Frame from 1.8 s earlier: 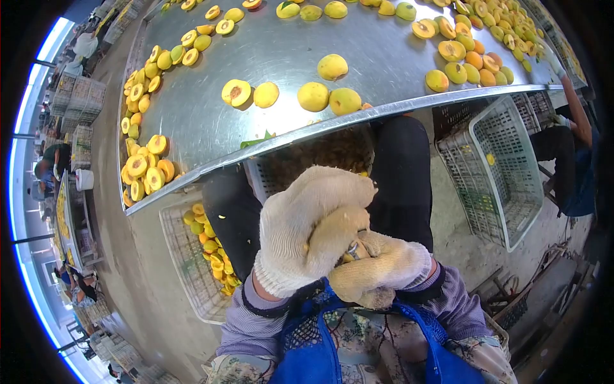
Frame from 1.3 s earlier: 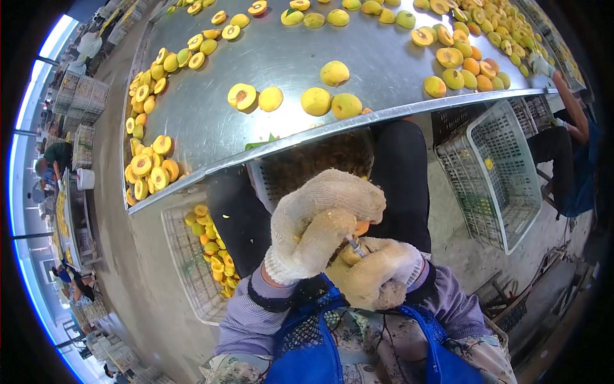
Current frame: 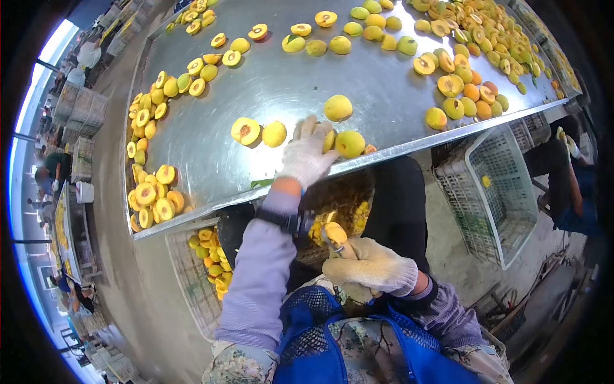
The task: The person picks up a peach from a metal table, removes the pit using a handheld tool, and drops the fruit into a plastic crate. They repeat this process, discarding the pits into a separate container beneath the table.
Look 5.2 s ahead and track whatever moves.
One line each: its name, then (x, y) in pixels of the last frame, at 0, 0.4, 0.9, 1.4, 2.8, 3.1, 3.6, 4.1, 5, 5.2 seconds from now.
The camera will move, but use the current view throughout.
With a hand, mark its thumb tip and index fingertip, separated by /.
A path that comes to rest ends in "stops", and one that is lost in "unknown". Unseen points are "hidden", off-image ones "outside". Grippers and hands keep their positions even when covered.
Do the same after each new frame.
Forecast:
metal loop pitting tool: (336, 244) (343, 228) (338, 240) (340, 245) (374, 225) (341, 249) (342, 248) (355, 282) (344, 286) (344, 269)
large yellow peach half: (325, 140) (329, 187) (306, 206) (314, 219) (330, 238) (322, 232) (333, 235) (342, 258) (330, 245) (231, 241)
left hand: (330, 145)/(324, 122) (333, 183)/(335, 162) (321, 205)/(313, 179) (331, 230)/(315, 190) (338, 243)/(330, 203) (303, 219)/(315, 193) (320, 239)/(322, 204) (345, 245)/(353, 222) (300, 216)/(338, 211) (215, 221)/(227, 215)
right hand: (326, 268)/(350, 285) (335, 246)/(346, 255) (330, 259)/(336, 254) (332, 261)/(333, 249) (355, 248)/(345, 245) (334, 271)/(333, 268) (331, 267)/(336, 262) (343, 299)/(364, 311) (343, 298)/(331, 299) (343, 298)/(347, 302)

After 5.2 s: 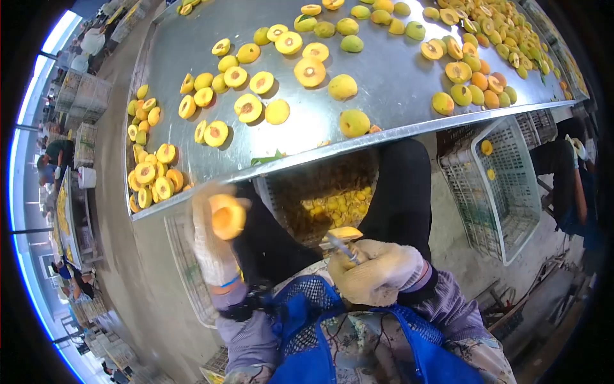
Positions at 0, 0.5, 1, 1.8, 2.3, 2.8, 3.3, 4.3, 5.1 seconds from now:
metal loop pitting tool: (343, 249) (357, 217) (357, 193) (365, 226) (369, 260) (337, 261) (314, 258) (347, 208) (373, 201)
yellow peach half: (342, 87) (349, 85) (344, 153) (373, 204) (332, 245) (296, 234) hidden hidden hidden
greenish yellow peach half: (354, 123) (354, 123) (354, 123) (354, 123) (354, 123) (354, 123) (354, 123) (333, 184) (325, 205)
left hand: (211, 196)/(224, 190) (356, 98)/(348, 73) (322, 125)/(343, 124) (363, 186)/(375, 174) (377, 236)/(398, 211) (255, 186)/(304, 182) (324, 155)/(321, 135) (312, 162)/(338, 150) (323, 208)/(323, 165)
right hand: (341, 281)/(346, 286) (347, 245)/(364, 263) (347, 211)/(356, 226) (351, 248)/(357, 266) (368, 287)/(364, 292) (343, 304)/(335, 301) (312, 291)/(330, 294) (333, 230)/(340, 239) (348, 232)/(348, 239)

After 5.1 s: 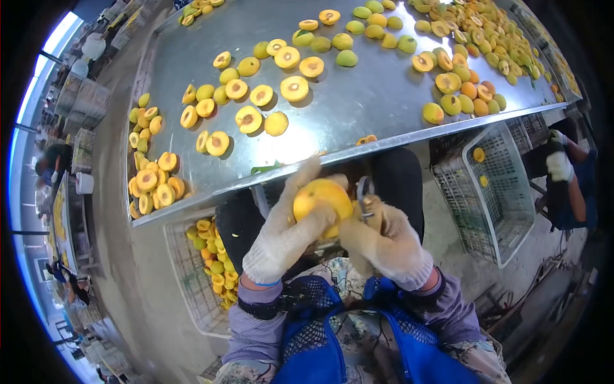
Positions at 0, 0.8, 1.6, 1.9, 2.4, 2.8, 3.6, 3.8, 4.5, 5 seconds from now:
metal loop pitting tool: (366, 202) (322, 235) (330, 237) (324, 239) (326, 250) (337, 234) hidden hidden hidden hidden
greenish yellow peach half: (322, 206) (300, 223) (302, 219) (307, 223) (316, 230) (315, 223) (309, 246) hidden hidden hidden
left hand: (322, 208)/(321, 171) (286, 222)/(292, 190) (270, 205)/(306, 178) (273, 203)/(320, 192) (318, 215)/(333, 203) (326, 232)/(321, 184) (344, 233)/(325, 202) (339, 211)/(327, 199) (352, 220)/(340, 204) (373, 242)/(359, 223)
right hand: (344, 229)/(344, 237) (311, 256)/(319, 263) (320, 261)/(327, 268) (320, 266)/(318, 253) (319, 271)/(322, 258) (323, 266)/(334, 274) (340, 279)/(343, 271) (345, 275)/(334, 260) (354, 270)/(343, 261) (369, 276)/(362, 268)

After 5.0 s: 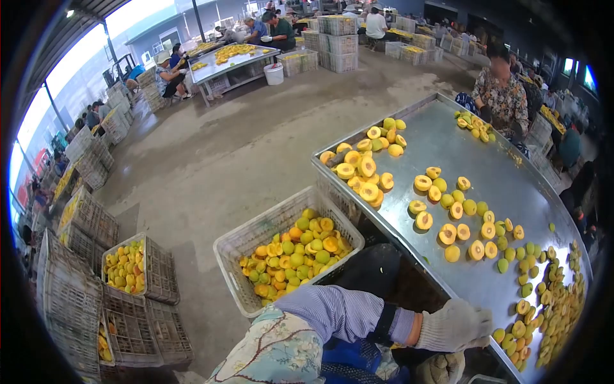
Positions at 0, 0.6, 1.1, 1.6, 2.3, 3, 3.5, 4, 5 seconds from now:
metal loop pitting tool: hidden hidden hidden hidden (452, 345) (458, 339) (451, 340) (451, 345) (422, 319)
greenish yellow peach half: hidden hidden (469, 330) hidden hidden (479, 329) (474, 329) (454, 323) hidden
left hand: (477, 340)/(477, 330) (474, 337)/(477, 330) (473, 335)/(481, 326) (472, 338)/(480, 332) (476, 337)/(481, 330) (489, 316)/(483, 323) (484, 309)/(480, 321) (462, 293)/(466, 312) (334, 241)/(328, 242)
right hand: (424, 366)/(430, 358) (442, 350)/(435, 358) (445, 350)/(433, 357) (444, 356)/(433, 349) (449, 354)/(434, 347) (455, 347)/(444, 343) (445, 347)/(433, 350) (442, 351)/(433, 345) (405, 327)/(406, 333)

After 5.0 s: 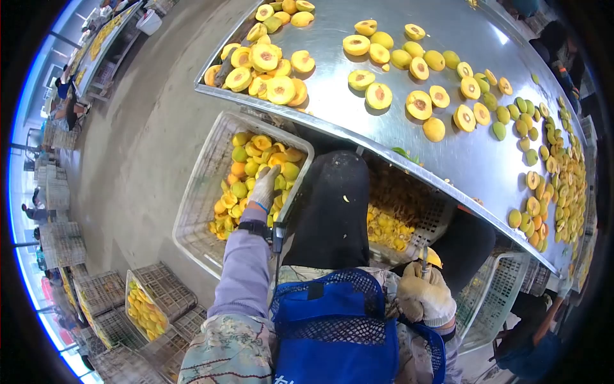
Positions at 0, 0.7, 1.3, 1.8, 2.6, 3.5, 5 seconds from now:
metal loop pitting tool: (424, 263) (414, 272) (467, 244) (467, 238) (469, 236) (461, 249) (473, 289)
large peach half with pit: (464, 118) (464, 118) (464, 118) (464, 118) (470, 169) (481, 237) (492, 262)
left hand: (275, 166)/(272, 167) (421, 259)/(435, 246) (410, 229)/(409, 211) (463, 119)/(464, 99) (477, 175)/(473, 162) (487, 220)/(486, 202) (499, 266)/(506, 248)
right hand: (405, 281)/(408, 288) (389, 275)/(387, 277) (453, 256)/(447, 264) (459, 246)/(447, 259) (455, 249)/(447, 247) (452, 269)/(445, 267) (466, 300)/(454, 312)

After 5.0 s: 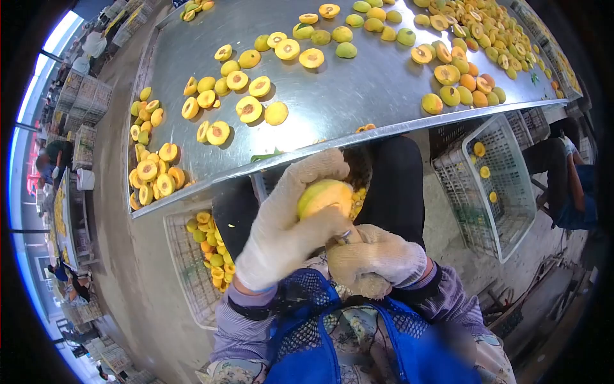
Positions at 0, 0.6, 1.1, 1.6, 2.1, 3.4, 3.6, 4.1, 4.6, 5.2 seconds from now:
metal loop pitting tool: (345, 235) (352, 250) (351, 243) (333, 219) (290, 211) (291, 215) (290, 215) (292, 222) (296, 225) (293, 234)
large peach half with pit: (325, 201) (349, 224) (364, 225) hidden hidden hidden hidden hidden hidden hidden
peach half with reddish pit: (218, 132) (218, 132) (218, 132) (218, 132) (233, 131) (263, 198) (268, 205) (276, 209) (277, 209) (285, 205)
left hand: (324, 201)/(333, 172) (355, 224)/(367, 197) (340, 214)/(369, 193) (202, 200)/(206, 191) (236, 130)/(225, 120) (234, 180)/(266, 169) (230, 189)/(272, 172) (247, 193)/(278, 174) (243, 179)/(284, 173) (251, 183)/(289, 170)
right hand: (333, 254)/(340, 271) (341, 267)/(346, 281) (354, 274)/(346, 283) (341, 249)/(331, 251) (288, 235)/(305, 250) (284, 242)/(294, 242) (284, 239)/(296, 241) (286, 248)/(300, 251) (289, 255)/(300, 263) (286, 256)/(297, 266)

